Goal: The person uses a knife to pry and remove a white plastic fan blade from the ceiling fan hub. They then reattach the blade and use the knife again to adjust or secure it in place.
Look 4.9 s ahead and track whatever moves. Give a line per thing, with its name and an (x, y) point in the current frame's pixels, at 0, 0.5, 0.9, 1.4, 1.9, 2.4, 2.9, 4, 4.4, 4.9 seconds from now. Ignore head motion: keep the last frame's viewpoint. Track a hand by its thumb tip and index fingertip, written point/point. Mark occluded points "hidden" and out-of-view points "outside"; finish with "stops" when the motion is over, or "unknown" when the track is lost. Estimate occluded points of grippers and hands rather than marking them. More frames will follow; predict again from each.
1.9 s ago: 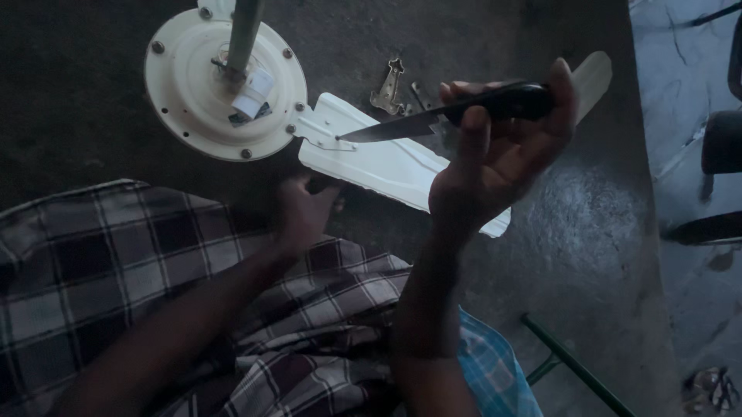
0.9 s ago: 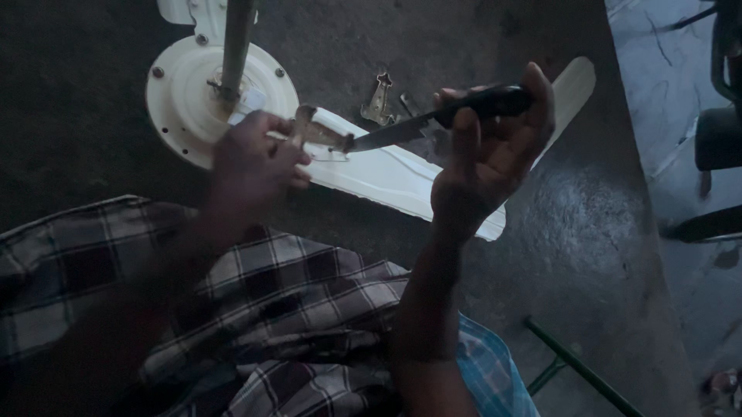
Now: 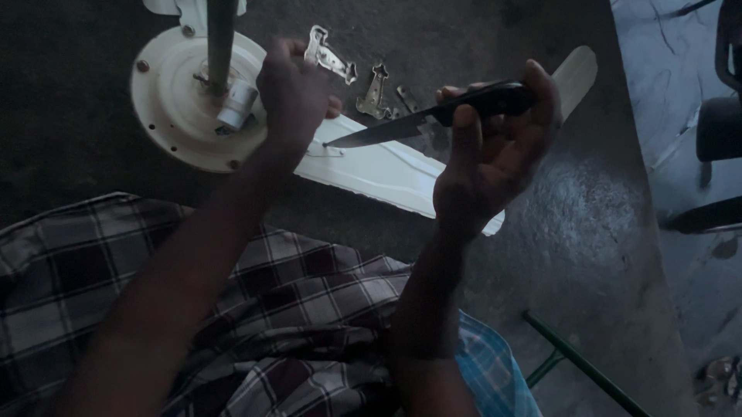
black-handled knife: (431, 117) (424, 123) (436, 128) (455, 129) (465, 133) (508, 135) (517, 142) (512, 145) (496, 138) (443, 139)
brass arrow-shaped blade ornament: (329, 57) (309, 69) stops
left hand: (314, 62)/(307, 46) (319, 108)/(309, 90) (321, 171)/(315, 147) (335, 156)/(326, 122) (339, 144)/(336, 137) (323, 125)/(327, 113) (323, 162)/(322, 156) (322, 175)/(324, 181) (297, 157)/(297, 140) (300, 153)/(300, 137)
right hand: (465, 112)/(532, 83) (442, 120)/(519, 85) (474, 128)/(538, 93) (501, 136)/(573, 109) (518, 136)/(587, 111) (564, 145)/(643, 130) (577, 152)/(655, 151) (577, 145)/(652, 141) (555, 147)/(633, 135) (490, 146)/(567, 116)

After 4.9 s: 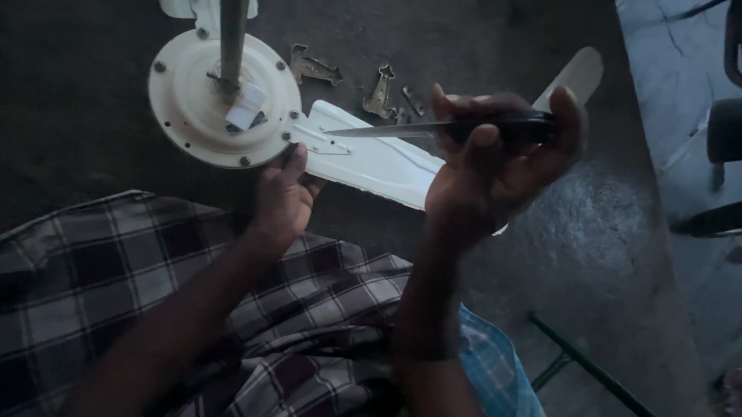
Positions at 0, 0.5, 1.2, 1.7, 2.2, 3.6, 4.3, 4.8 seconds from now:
black-handled knife: (441, 129) (417, 124) (388, 129) (373, 132) (357, 133) (356, 128) (353, 129) (350, 129)
right hand: (485, 134)/(562, 104) (462, 136)/(540, 104) (422, 140)/(495, 101) (398, 144)/(463, 105) (375, 151)/(442, 103) (378, 133)/(436, 101) (377, 139)/(438, 100) (370, 143)/(433, 101)

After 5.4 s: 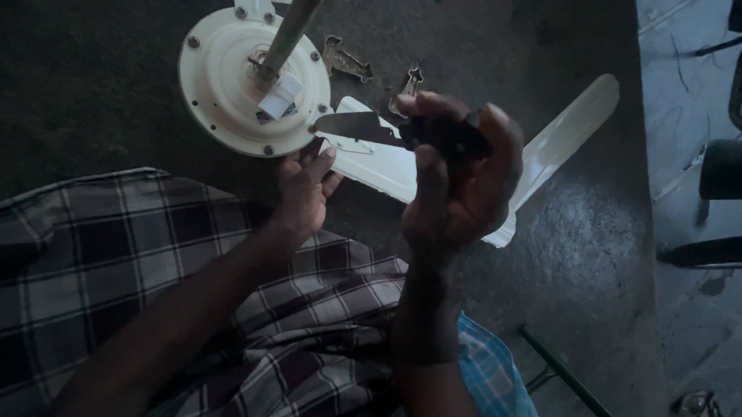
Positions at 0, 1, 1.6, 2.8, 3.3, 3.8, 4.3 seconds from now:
black-handled knife: (401, 131) (419, 135) (419, 123) (439, 118) (432, 122) (425, 129) (428, 128)
left hand: (332, 150)/(324, 131) (332, 150)/(324, 133) (333, 150)/(326, 136) (332, 145)/(337, 133) stops
right hand: (428, 151)/(488, 110) (447, 133)/(527, 111) (452, 138)/(528, 104) (465, 139)/(552, 117) (455, 139)/(538, 112) (450, 140)/(539, 121) (453, 139)/(537, 124)

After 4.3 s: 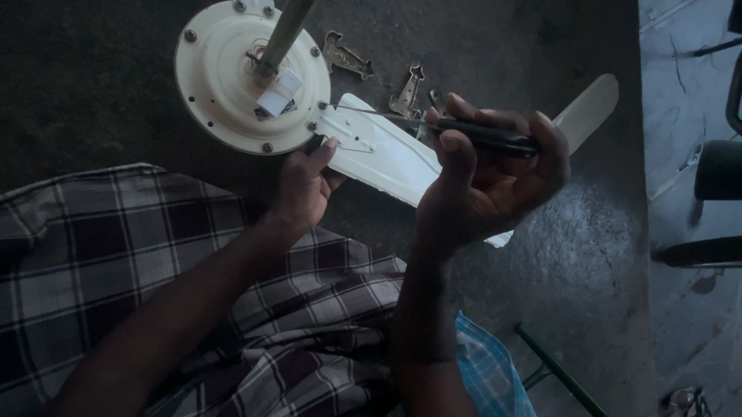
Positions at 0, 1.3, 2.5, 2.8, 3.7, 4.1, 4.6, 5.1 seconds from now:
black-handled knife: (430, 125) (416, 114) (461, 120) (474, 117) (465, 145) (475, 132) (471, 117) (494, 117)
left hand: (333, 143)/(338, 131) (336, 146)/(338, 133) (357, 158)/(358, 143) (361, 152)/(362, 139) (328, 159)/(331, 147) (328, 154)/(334, 142) (333, 156)/(336, 154) (326, 188)/(306, 191)
right hand: (456, 137)/(541, 122) (437, 109)/(524, 96) (483, 130)/(567, 105) (496, 135)/(570, 109) (468, 134)/(558, 128) (486, 146)/(566, 113) (502, 140)/(563, 99) (523, 120)/(616, 91)

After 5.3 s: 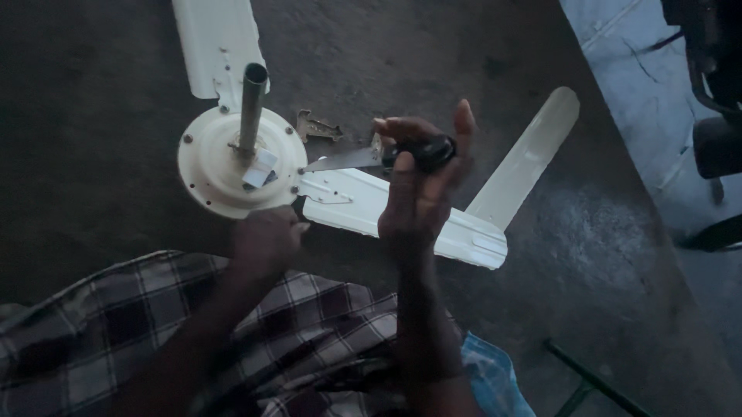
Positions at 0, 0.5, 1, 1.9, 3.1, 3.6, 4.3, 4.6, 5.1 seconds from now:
black-handled knife: (381, 156) (409, 159) (422, 169) (421, 171) (412, 173) (408, 175) (405, 171) stops
left hand: (308, 227)/(292, 230) (296, 199)/(286, 185) (293, 196)/(287, 192) (292, 189)/(285, 193) (291, 194)/(289, 191) (294, 193)/(289, 194) (302, 198)/(291, 179) (300, 191)/(289, 187) (299, 197)/(289, 178)
right hand: (406, 154)/(464, 115) (433, 163)/(490, 123) (446, 172)/(503, 130) (450, 178)/(509, 135) (445, 175)/(504, 132) (444, 176)/(501, 134) stops

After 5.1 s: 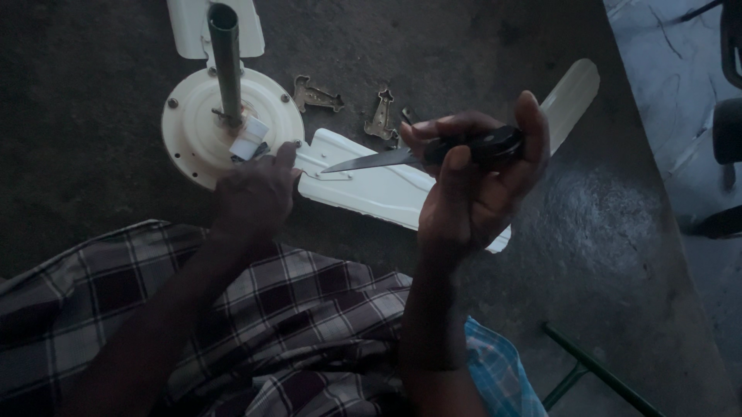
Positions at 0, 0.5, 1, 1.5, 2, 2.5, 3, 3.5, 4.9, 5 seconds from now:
black-handled knife: (420, 155) (404, 158) (359, 219) (303, 226) (295, 213) (292, 206) (316, 229) stops
left hand: (298, 173)/(287, 152) (308, 195)/(299, 182) (344, 237)/(347, 220) (343, 253)/(337, 246) (346, 241)/(352, 222) (346, 235)/(351, 214) (319, 208)/(315, 204) (291, 177)/(303, 171) (280, 174)/(301, 165) (279, 176)/(303, 165)
right hand: (462, 160)/(528, 113) (445, 153)/(479, 115) (394, 207)/(404, 183) (342, 178)/(345, 173) (295, 168)/(299, 159) (295, 166)/(298, 159) (294, 165)/(299, 160) (295, 171)/(293, 156) (298, 171)/(299, 156) (297, 172)/(298, 162)

